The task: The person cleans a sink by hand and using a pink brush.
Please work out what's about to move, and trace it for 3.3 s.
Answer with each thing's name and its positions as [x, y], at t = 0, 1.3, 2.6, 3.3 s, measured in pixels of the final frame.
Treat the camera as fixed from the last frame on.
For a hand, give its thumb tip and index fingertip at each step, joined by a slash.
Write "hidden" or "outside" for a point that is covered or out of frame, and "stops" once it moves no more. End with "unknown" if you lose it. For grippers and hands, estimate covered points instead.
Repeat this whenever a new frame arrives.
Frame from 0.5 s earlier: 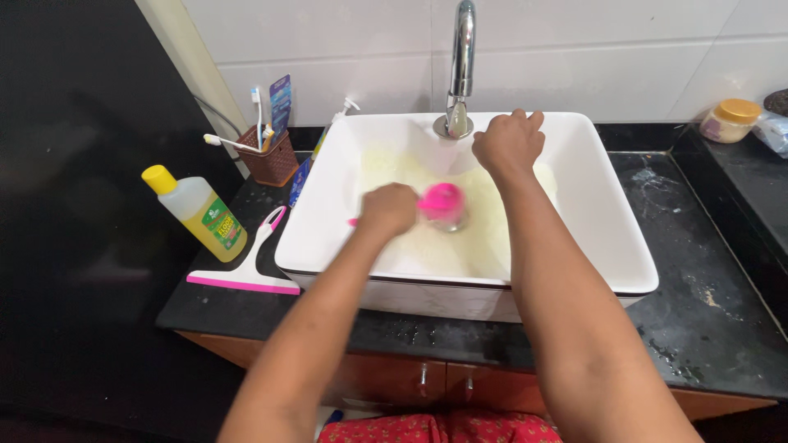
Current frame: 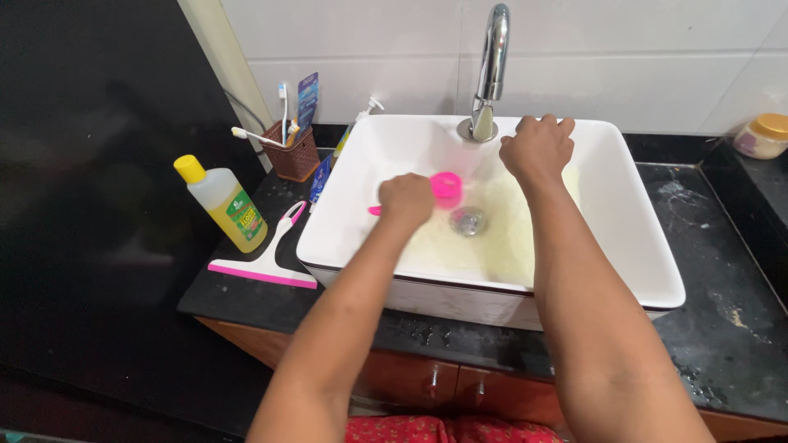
pink scrub brush: [437, 193] [476, 205] [464, 212] [468, 199]
left hand: [419, 193]/[417, 194] [454, 205]/[451, 204] [439, 212]/[450, 211] [454, 204]/[449, 205]

